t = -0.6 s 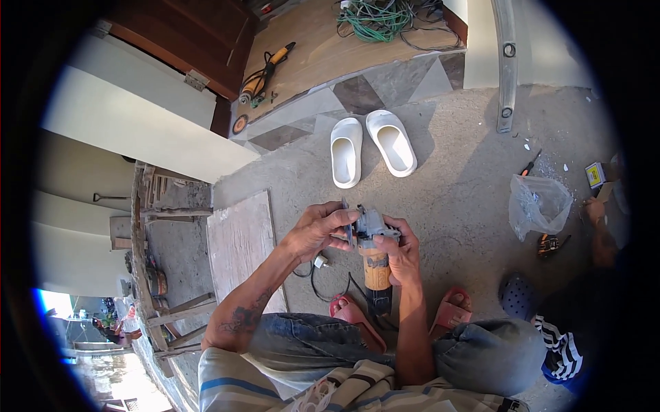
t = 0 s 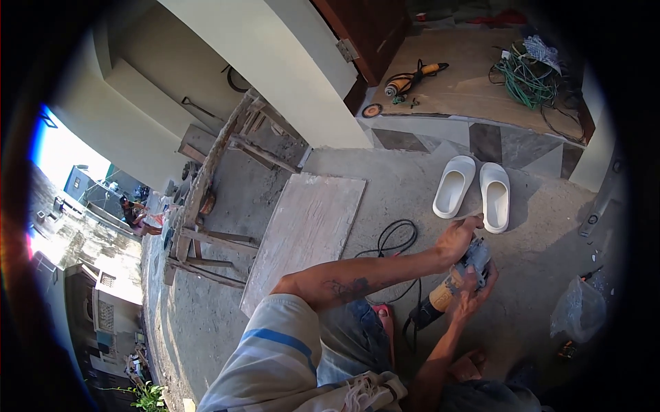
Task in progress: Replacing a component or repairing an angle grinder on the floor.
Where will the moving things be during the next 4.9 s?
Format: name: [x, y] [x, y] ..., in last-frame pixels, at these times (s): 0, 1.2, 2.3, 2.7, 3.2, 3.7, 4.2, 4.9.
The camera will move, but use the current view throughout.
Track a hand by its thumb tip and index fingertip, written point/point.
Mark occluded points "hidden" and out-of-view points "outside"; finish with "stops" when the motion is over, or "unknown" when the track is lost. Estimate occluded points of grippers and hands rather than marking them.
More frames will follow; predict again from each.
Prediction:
orange and black angle grinder: [448, 290] [445, 296] [464, 298] [457, 301] [456, 290] [441, 296] [446, 297] [440, 287]
left hand: [475, 215]/[478, 227] [493, 235]/[481, 242] [473, 289]/[496, 226] [476, 264]/[461, 230] [473, 216]/[470, 219] [500, 252]/[497, 224] [481, 246]/[466, 233] [466, 217]/[467, 221]
right hand: [474, 267]/[484, 259] [490, 275]/[475, 265] [496, 282]/[500, 273] [474, 277]/[480, 264] [469, 267]/[484, 255] [491, 276]/[487, 262] [482, 270]/[480, 260] [471, 260]/[477, 253]

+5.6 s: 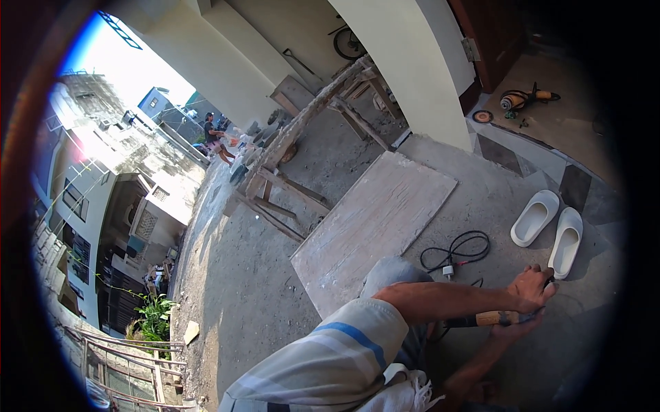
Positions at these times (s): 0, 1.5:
orange and black angle grinder: [493, 317] [331, 105]
left hand: [548, 284]/[543, 274] [307, 96]/[330, 83]
right hand: [533, 315]/[533, 300] [591, 198]/[597, 175]

